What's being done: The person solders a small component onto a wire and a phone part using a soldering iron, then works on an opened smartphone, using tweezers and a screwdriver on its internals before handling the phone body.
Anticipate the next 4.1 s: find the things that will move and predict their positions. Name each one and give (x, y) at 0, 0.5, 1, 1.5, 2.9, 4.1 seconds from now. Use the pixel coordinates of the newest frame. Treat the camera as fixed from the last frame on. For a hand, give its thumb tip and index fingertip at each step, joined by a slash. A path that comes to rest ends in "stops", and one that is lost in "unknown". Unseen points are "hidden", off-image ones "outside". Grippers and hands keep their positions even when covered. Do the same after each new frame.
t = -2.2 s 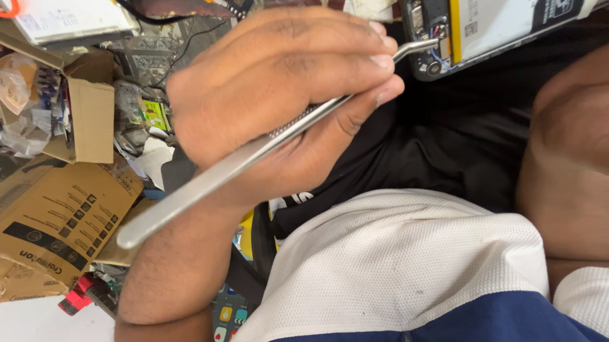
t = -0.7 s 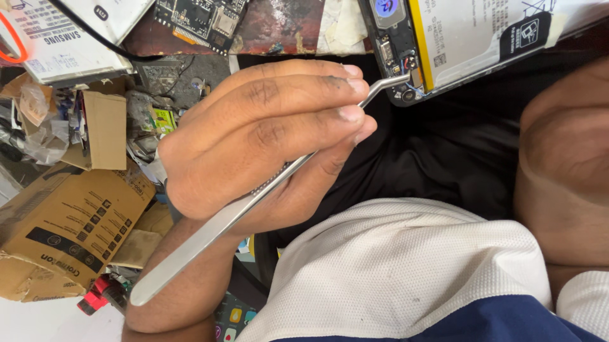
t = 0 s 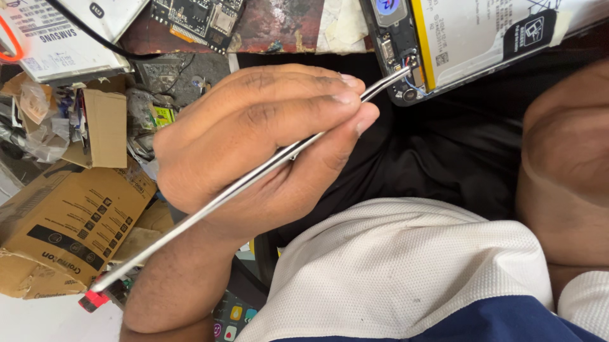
curved metal tweezers: (259, 173) (239, 169) (250, 170) (257, 175) (267, 171) (268, 161)
black-handled soldering iron: hidden hidden hidden hidden (566, 101) (605, 134)
left hand: (370, 106)/(344, 100) (375, 93)/(344, 90) (374, 100)/(351, 88) (377, 100)/(354, 92) (378, 100)/(355, 92) (368, 97)/(349, 89)
right hand: (590, 82)/(571, 56) (594, 77)/(574, 47) (601, 72)/(579, 40) (598, 81)/(574, 45) outside/(583, 96) (532, 141)/(569, 106)

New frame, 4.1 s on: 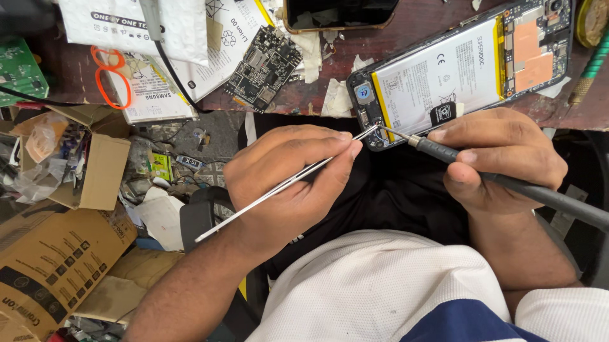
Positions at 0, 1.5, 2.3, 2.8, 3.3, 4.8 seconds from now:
curved metal tweezers: (290, 181) (290, 181) (284, 175) (285, 178) (249, 186) hidden
black-handled soldering iron: (485, 171) (480, 172) (499, 163) (498, 161) (528, 146) hidden
left hand: (352, 145)/(342, 139) (352, 144)/(342, 141) (353, 140)/(340, 137) (352, 144)/(339, 138) (306, 139)/(285, 134) (445, 134)/(414, 119)
right hand: (448, 174)/(467, 156) (446, 175)/(469, 158) (484, 185)/(508, 152) (482, 182)/(505, 151) (507, 173)/(529, 131) unknown

